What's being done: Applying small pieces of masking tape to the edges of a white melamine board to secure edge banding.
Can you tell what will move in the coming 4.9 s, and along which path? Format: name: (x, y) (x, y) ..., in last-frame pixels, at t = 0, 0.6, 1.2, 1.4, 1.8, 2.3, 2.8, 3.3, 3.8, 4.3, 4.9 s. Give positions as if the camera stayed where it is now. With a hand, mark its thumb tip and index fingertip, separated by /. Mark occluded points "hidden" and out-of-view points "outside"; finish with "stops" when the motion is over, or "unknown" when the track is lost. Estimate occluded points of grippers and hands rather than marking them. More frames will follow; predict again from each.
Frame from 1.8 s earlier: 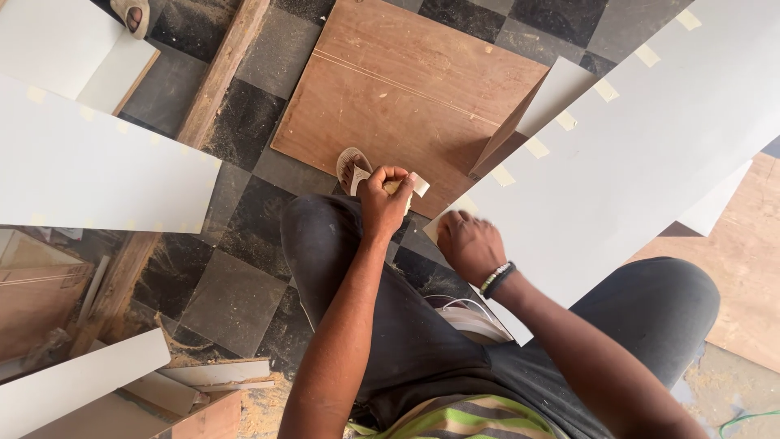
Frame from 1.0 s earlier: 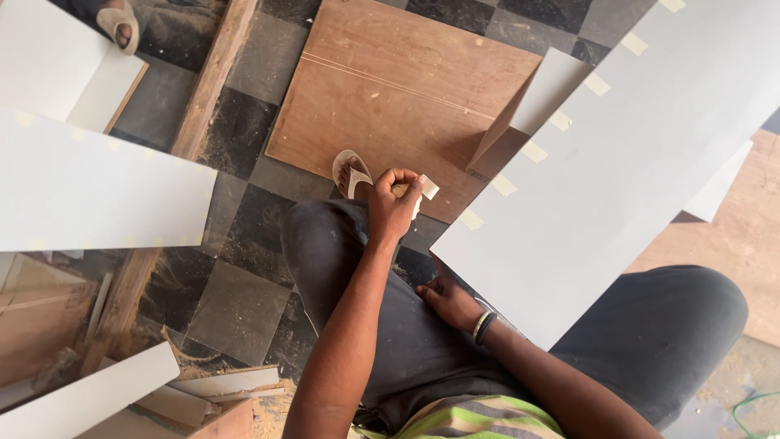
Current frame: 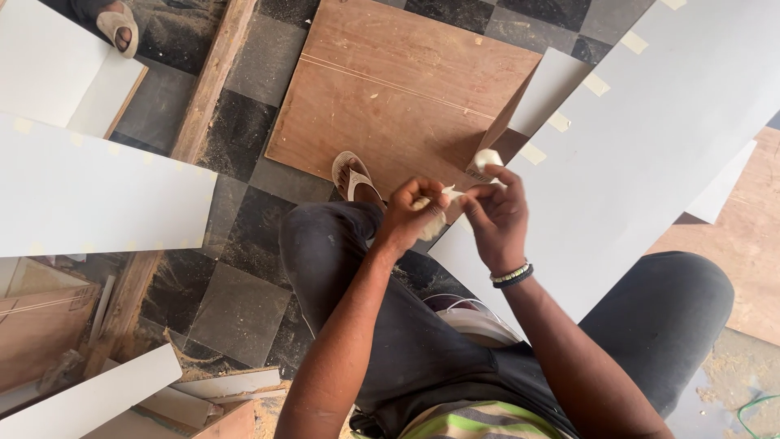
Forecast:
ball of crumpled masking tape: (429, 213) (420, 210) (462, 201) (465, 200) (464, 200) (446, 203) (440, 202) (454, 215) (468, 222) (459, 218) (446, 212)
masking tape strip: (486, 160) (434, 194) (487, 167) (489, 164) (489, 166) (474, 184) (468, 224) (477, 212) hidden hidden hidden
left hand: (445, 199)/(441, 193) (392, 172)/(422, 178) (466, 220)/(470, 185) (467, 220)/(466, 181) (462, 208)/(469, 180) (426, 191)/(452, 181) (446, 196)/(452, 184) (473, 235)/(471, 201) (475, 252)/(480, 209) (467, 252)/(458, 184) (459, 221)/(463, 178)
right hand: (462, 202)/(483, 170) (422, 246)/(433, 206) (469, 220)/(499, 171) (470, 220)/(503, 169) (468, 219)/(501, 171) (465, 225)/(476, 202) (486, 228)/(476, 217) (479, 213)/(476, 205) (494, 201)/(485, 201) (481, 215)/(468, 193) (438, 250)/(470, 196)

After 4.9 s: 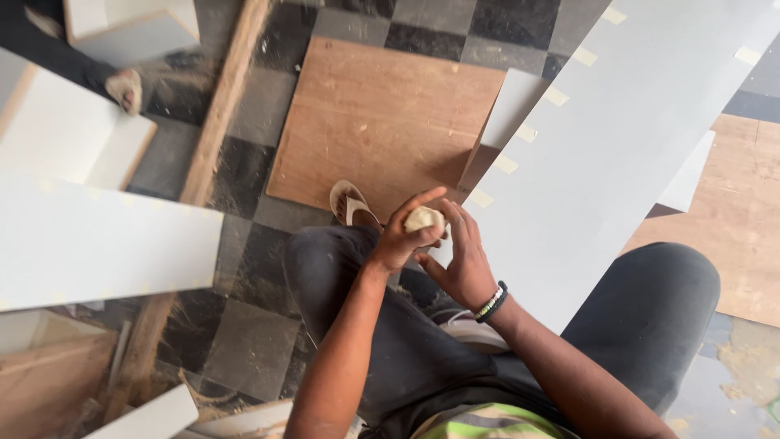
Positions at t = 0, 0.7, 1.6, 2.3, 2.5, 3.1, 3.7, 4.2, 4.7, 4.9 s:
long white melamine board: (603, 159) (593, 113) (592, 59) (580, 68) (577, 43) (603, 20) (593, 54) (586, 63) (572, 75) (553, 98)
ball of crumpled masking tape: (424, 223) (431, 192) (447, 189) (521, 192) (525, 198) (526, 223) (519, 204) (519, 212) (498, 197) (495, 223)
masking tape strip: hidden hidden (581, 238) (565, 232) (562, 231) (549, 249) (587, 220) (620, 195) (616, 203) (642, 208)
left hand: (435, 229)/(439, 191) (433, 175)/(441, 179) (475, 192)/(463, 191) (542, 209)/(537, 199) (548, 221)/(547, 208) (531, 243)/(566, 215) (532, 224)/(564, 197) (544, 219)/(538, 198) (518, 178)/(512, 184) (519, 213)/(515, 213)
right hand: (420, 259)/(443, 206) (495, 305)/(479, 264) (565, 243)/(589, 227) (577, 237)/(576, 228) (574, 229)/(574, 226) (546, 258)/(548, 258) (485, 266)/(483, 268) (640, 201)/(636, 207) (639, 206)/(636, 212) (658, 206)/(652, 212)

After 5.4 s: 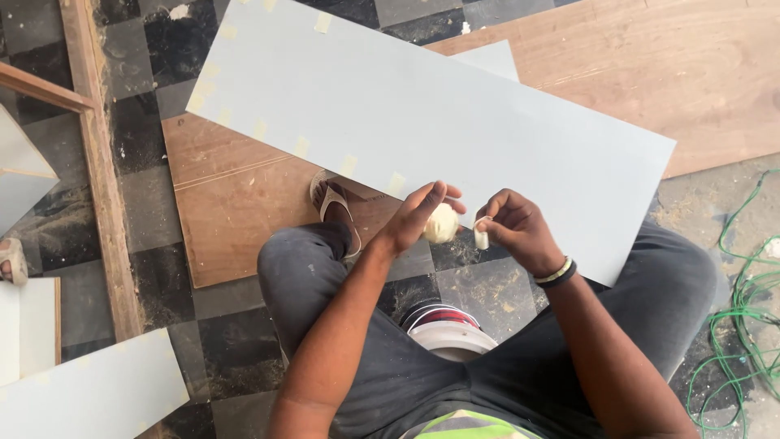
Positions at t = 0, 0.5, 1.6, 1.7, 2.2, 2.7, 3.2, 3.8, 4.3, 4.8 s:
ball of crumpled masking tape: (440, 222) (460, 232) (440, 203) (443, 203) (440, 205) (478, 228) (472, 225) (468, 220) (479, 233) (459, 213)
masking tape strip: (472, 201) (472, 201) (472, 201) (472, 201) (521, 233) (525, 243) (496, 256) (483, 278) (508, 230) hidden
left hand: (439, 188)/(458, 198) (471, 261)/(474, 210) (460, 200)/(460, 183) (458, 195)/(460, 190) (463, 200)/(457, 198) (494, 246)/(491, 222) (487, 228)/(478, 223) (478, 217)/(486, 211) (500, 255)/(502, 230) (471, 218)/(478, 186)
right hand: (483, 224)/(489, 217) (473, 240)/(475, 222) (516, 253)/(528, 230) (518, 251)/(528, 224) (522, 240)/(528, 229) (533, 244)/(536, 244) (489, 285)/(492, 263) (505, 293)/(507, 295) (510, 234)/(508, 238) (490, 223)/(500, 208)

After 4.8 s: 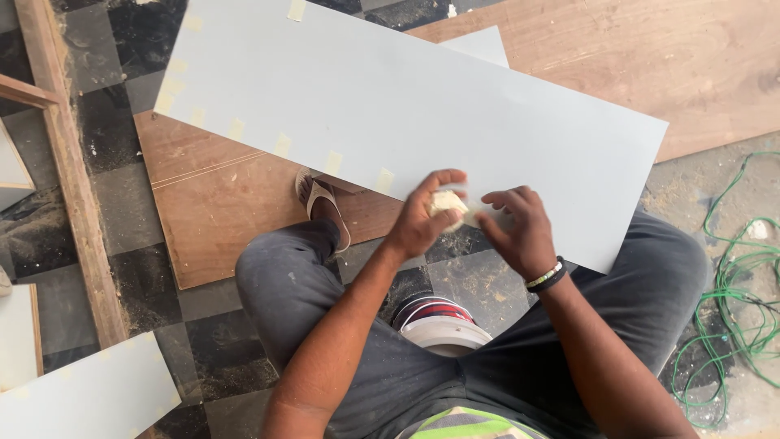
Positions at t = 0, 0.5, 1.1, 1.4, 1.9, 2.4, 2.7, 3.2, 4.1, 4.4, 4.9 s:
ball of crumpled masking tape: (446, 209) (422, 199) (431, 195) (423, 202) (448, 200) (448, 210) (453, 215) (408, 182) (414, 178) (394, 179) (410, 184)
masking tape strip: (473, 216) (473, 216) (469, 223) (476, 229) (466, 240) (455, 240) (471, 228) hidden hidden hidden hidden
masking tape strip: hidden hidden hidden hidden hidden hidden hidden hidden (441, 194) (437, 207) (428, 230)
left hand: (458, 214)/(464, 180) (438, 190)/(438, 183) (437, 188)/(436, 182) (435, 188)/(435, 182) (458, 199)/(456, 177) (464, 216)/(465, 192) (474, 240)/(468, 196) (369, 163)/(417, 164) (419, 183)/(410, 165) (411, 183)/(392, 160) (436, 183)/(426, 166)
right hand: (478, 217)/(487, 201) (467, 229)/(472, 202) (476, 204)/(482, 202) (491, 223)/(497, 227) (459, 258)/(472, 241) (473, 237)/(479, 248) (476, 224)/(481, 226) (439, 224)/(449, 187) (444, 182)/(450, 176) (449, 186)/(458, 188) (449, 218)/(451, 216)

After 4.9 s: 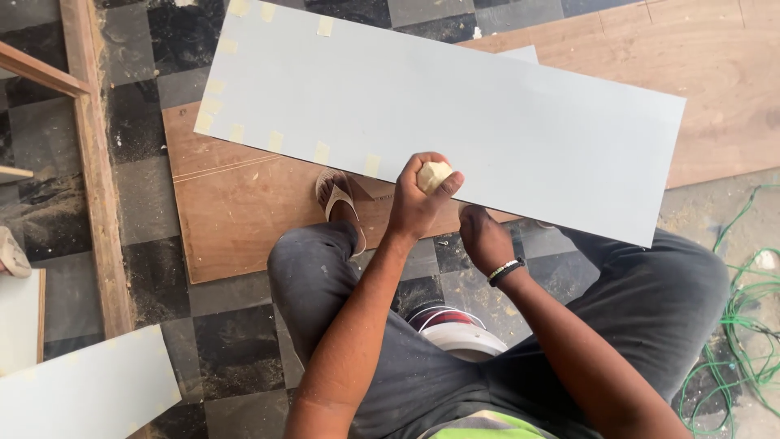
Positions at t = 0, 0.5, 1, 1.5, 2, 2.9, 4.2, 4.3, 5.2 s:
long white melamine board: (441, 118) (441, 118) (441, 118) (441, 118) (448, 133) (491, 135) stops
ball of crumpled masking tape: (434, 178) (452, 179) (464, 190) (471, 206) (394, 192) (412, 193) (432, 176) (433, 176) (440, 172)
masking tape strip: (447, 224) (438, 245) (482, 213) (487, 221) hidden hidden hidden hidden hidden
masking tape strip: (427, 180) (427, 180) (427, 180) (427, 180) (427, 180) (427, 180) (496, 192) (500, 196) hidden
left hand: (460, 178)/(449, 163) (471, 185)/(460, 167) (477, 202)/(474, 164) (486, 205)/(484, 196) (385, 177)/(399, 175) (421, 185)/(417, 176) (445, 169)/(436, 162) (448, 167)/(439, 163) (442, 170)/(438, 152)
right hand: (464, 218)/(466, 217) (442, 276)/(459, 266) (482, 216)/(472, 219) (503, 213)/(500, 223) (519, 202)/(499, 210) (493, 215)/(495, 185) (488, 188)/(496, 188) (495, 193)/(501, 198) (474, 238)/(488, 226)

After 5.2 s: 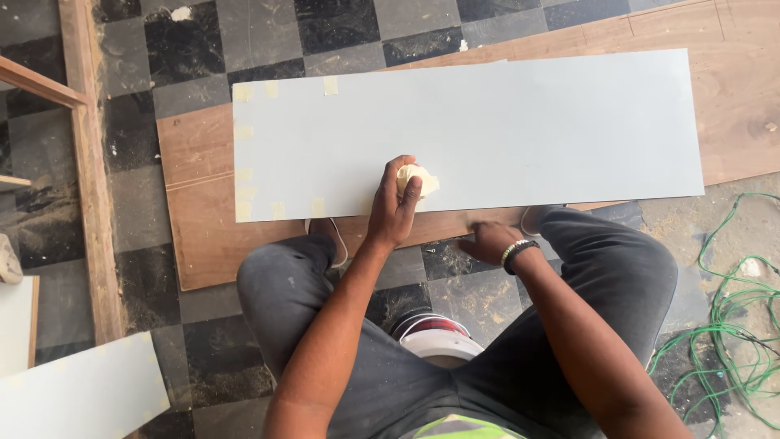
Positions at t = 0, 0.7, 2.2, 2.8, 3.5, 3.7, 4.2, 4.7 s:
ball of crumpled masking tape: (414, 182) (445, 220) (451, 239) (401, 209) (371, 189) (374, 179) (367, 182) (355, 182)
left hand: (415, 179)/(413, 163) (435, 214)/(454, 197) (452, 232)/(466, 212) (402, 188)/(408, 182) (362, 179)/(363, 166) (361, 173)/(375, 162) (378, 179)/(376, 161) (352, 174)/(352, 159)
right hand: (457, 245)/(471, 232) (469, 239)/(469, 254) (471, 246)/(451, 230) (455, 218)/(454, 202) (426, 227)/(419, 200) (426, 228)/(430, 213) (421, 201)/(423, 197) (422, 205)/(431, 205)

